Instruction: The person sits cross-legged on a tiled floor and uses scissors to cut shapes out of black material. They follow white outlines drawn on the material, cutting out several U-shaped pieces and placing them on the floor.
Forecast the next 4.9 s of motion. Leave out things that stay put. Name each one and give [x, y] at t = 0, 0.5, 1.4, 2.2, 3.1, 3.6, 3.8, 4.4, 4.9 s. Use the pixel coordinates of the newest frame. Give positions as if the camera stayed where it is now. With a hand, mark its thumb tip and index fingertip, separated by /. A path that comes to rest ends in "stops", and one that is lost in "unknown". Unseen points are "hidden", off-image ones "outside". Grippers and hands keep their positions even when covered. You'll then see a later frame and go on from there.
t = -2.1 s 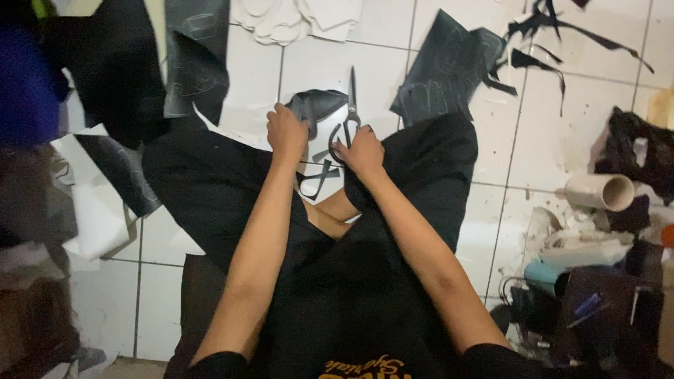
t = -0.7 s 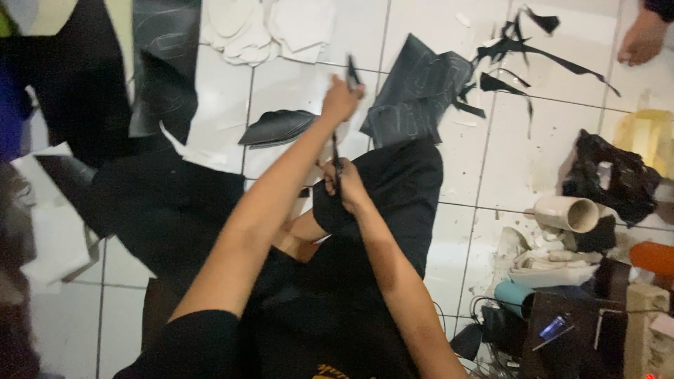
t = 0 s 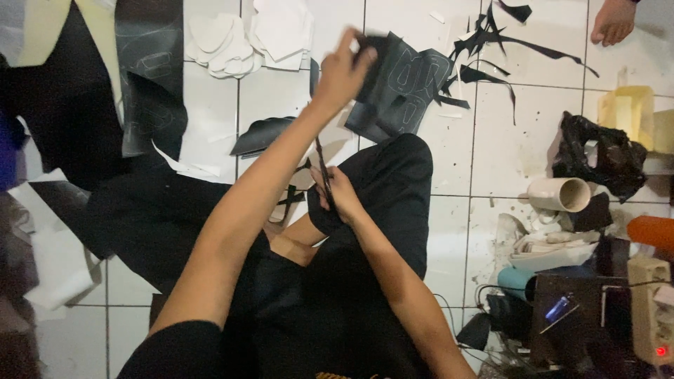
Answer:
large black scissors: [324, 177] [356, 269] [348, 262] [355, 258] [357, 255] [358, 254] [356, 256] [352, 254] [348, 246]
small black leather piece with traced U outline: [381, 79] [326, 145] [323, 176] [330, 196] [324, 227] [322, 229] [316, 228] [303, 232] [289, 191]
left hand: [372, 51]/[364, 43] [315, 186]/[308, 145] [327, 222]/[316, 182] [334, 243]/[328, 186] [338, 253]/[336, 203] [331, 258]/[337, 211] [313, 246]/[324, 206] [301, 247]/[321, 225] [312, 236]/[295, 199]
right hand: [311, 169]/[318, 178] [350, 308]/[340, 275] [348, 318]/[340, 288] [350, 320]/[346, 292] [357, 313]/[341, 287] [361, 314]/[338, 285] [363, 315]/[353, 298] [357, 313]/[351, 295] [349, 302]/[346, 281]

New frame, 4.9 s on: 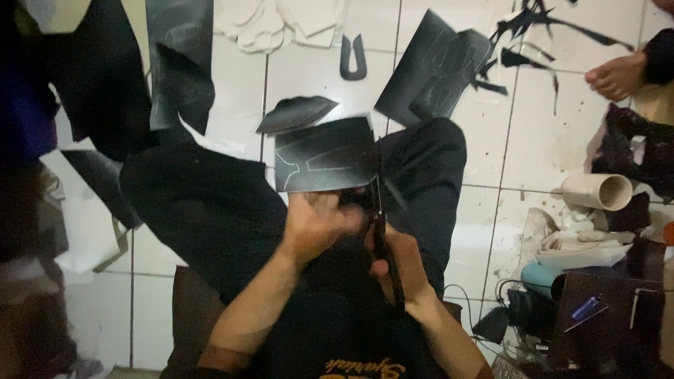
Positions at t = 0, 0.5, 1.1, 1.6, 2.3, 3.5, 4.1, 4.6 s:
small black leather piece with traced U outline: [324, 156] [331, 172] [330, 170] [338, 178] [332, 147] [333, 142] [346, 172] [352, 182]
left hand: [346, 202]/[330, 164] [364, 182]/[345, 174] [351, 173]/[348, 172] [354, 186]/[348, 174] [362, 177]/[352, 153] [347, 174]/[344, 135] [359, 192]/[353, 144] [365, 204]/[363, 157]
right hand: [380, 269]/[373, 253] [351, 254]/[364, 246] [379, 262]/[377, 260] [381, 263]/[370, 251] [352, 250]/[370, 252] [380, 274]/[375, 266] [374, 266]/[372, 252] [379, 264]/[377, 254]

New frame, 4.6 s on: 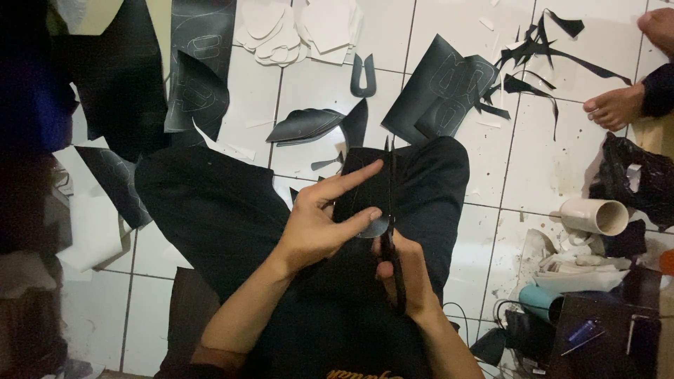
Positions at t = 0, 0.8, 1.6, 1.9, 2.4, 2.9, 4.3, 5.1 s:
large black scissors: [390, 221] [454, 163] [374, 210] [375, 209] [376, 213] [377, 215] [375, 224] [373, 230]
small black leather piece with traced U outline: [364, 189] [360, 172] [341, 134] [341, 134] [343, 127] [364, 136] [374, 175] [367, 191]
left hand: [376, 211]/[376, 165] [360, 199]/[324, 126] [368, 175]/[351, 150] [368, 174]/[351, 148] [359, 166]/[340, 136] [360, 183]/[344, 143] [359, 177]/[360, 127] [349, 168]/[361, 122]
right hand: [388, 270]/[383, 261] [388, 192]/[402, 186] [367, 238]/[355, 222] [371, 243]/[359, 226] [376, 253]/[367, 245] [377, 259]/[367, 244] [358, 261]/[369, 259] [363, 262]/[375, 266]

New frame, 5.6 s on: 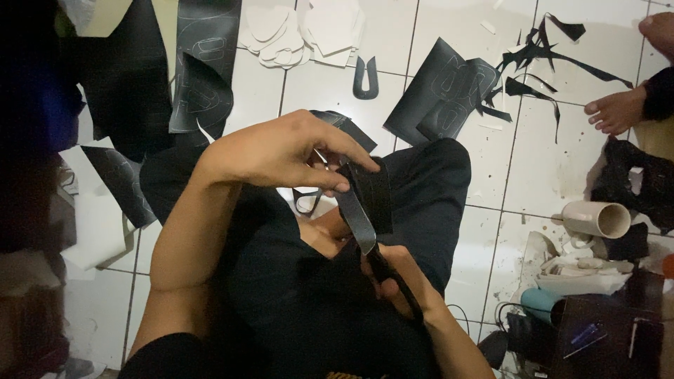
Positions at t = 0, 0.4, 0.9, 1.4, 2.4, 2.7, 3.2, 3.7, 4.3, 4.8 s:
large black scissors: [372, 248] [378, 254] [381, 243] [384, 227] [377, 236] [377, 235] [384, 236] [387, 229] [383, 224] [380, 221]
small black leather piece with traced U outline: [365, 200] [373, 204] [383, 198] [390, 187] [384, 191] [383, 189] [388, 172] [392, 165] [380, 157] [381, 157]
left hand: [347, 192]/[377, 171] [353, 199]/[379, 172] [351, 184]/[372, 159] [365, 184]/[370, 147] [354, 212]/[388, 173] [354, 212]/[386, 173] [355, 196]/[379, 150] [364, 205]/[374, 145] [371, 191]/[362, 137] [366, 178]/[356, 126]
right hand: [373, 278]/[374, 278] [403, 280]/[375, 278] [409, 283]/[378, 286] [412, 277]/[390, 294] [422, 292]/[380, 266] [417, 288]/[399, 290] [435, 293]/[395, 294] [440, 287]/[401, 294] [403, 282]/[377, 276] [383, 279]/[379, 275]

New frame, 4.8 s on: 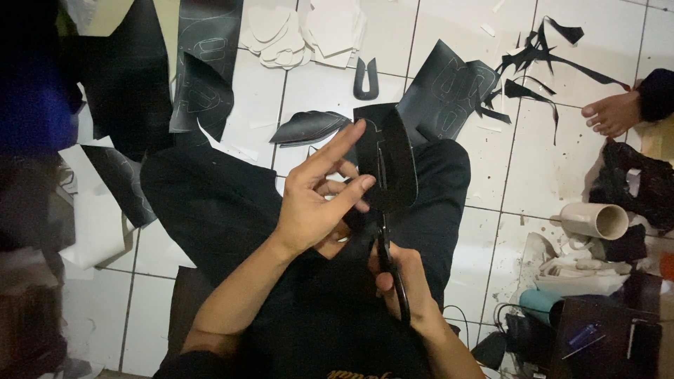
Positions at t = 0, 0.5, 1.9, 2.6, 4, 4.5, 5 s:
large black scissors: [382, 223] [383, 226] [394, 215] [380, 216] [424, 206] [441, 168] [459, 208]
small black leather piece with traced U outline: [384, 160] [395, 178] [389, 205] [350, 191] [348, 94] stops
large black leather sheet with three outlines: [443, 94] [443, 94] [443, 94] [443, 94] [439, 80] [362, 150] [371, 128]
left hand: [369, 181]/[360, 129] [377, 200]/[368, 145] [362, 207]/[371, 172] [323, 190]/[344, 166] [410, 97]/[403, 93] [319, 166]/[344, 134] [341, 179]/[328, 147]
right hand: [386, 282]/[381, 277] [388, 271]/[376, 262] [377, 242]/[378, 256] [374, 242]/[383, 256] [416, 215]/[399, 230] [419, 171]/[408, 179] [389, 208]/[404, 206]

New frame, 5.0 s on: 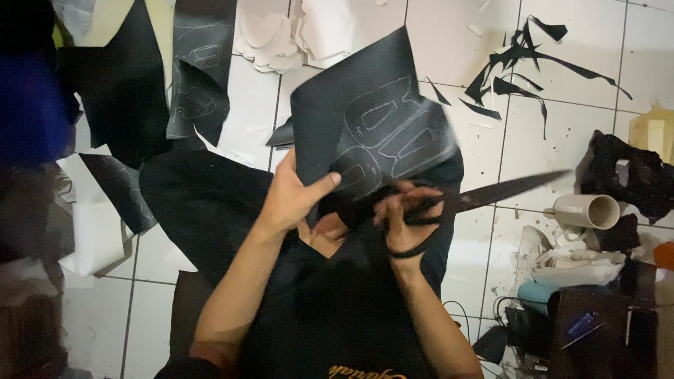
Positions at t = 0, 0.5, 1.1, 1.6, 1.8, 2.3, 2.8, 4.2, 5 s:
large black scissors: [455, 202] [375, 233] [380, 232] [380, 234] [381, 235] [372, 225] [372, 229] [359, 230] [384, 213]
large black leather sheet with three outlines: [366, 126] [363, 132] [370, 138] [379, 161] [374, 162] [354, 147] [354, 147] [351, 177] [337, 193]
left hand: [339, 178]/[324, 148] [315, 173]/[306, 125] [324, 182]/[319, 138] [333, 191]/[340, 150] [323, 182]/[329, 145] [346, 190]/[330, 174] [343, 189]/[329, 168] [339, 207]/[330, 160] [323, 229]/[320, 167]
right hand: [386, 205]/[401, 203] [371, 263]/[355, 245] [383, 268]/[374, 271] [374, 258]/[370, 271] [391, 264]/[371, 279] [369, 245]/[358, 262] [378, 243]/[358, 265] [355, 246]/[351, 269] [378, 220]/[361, 236]

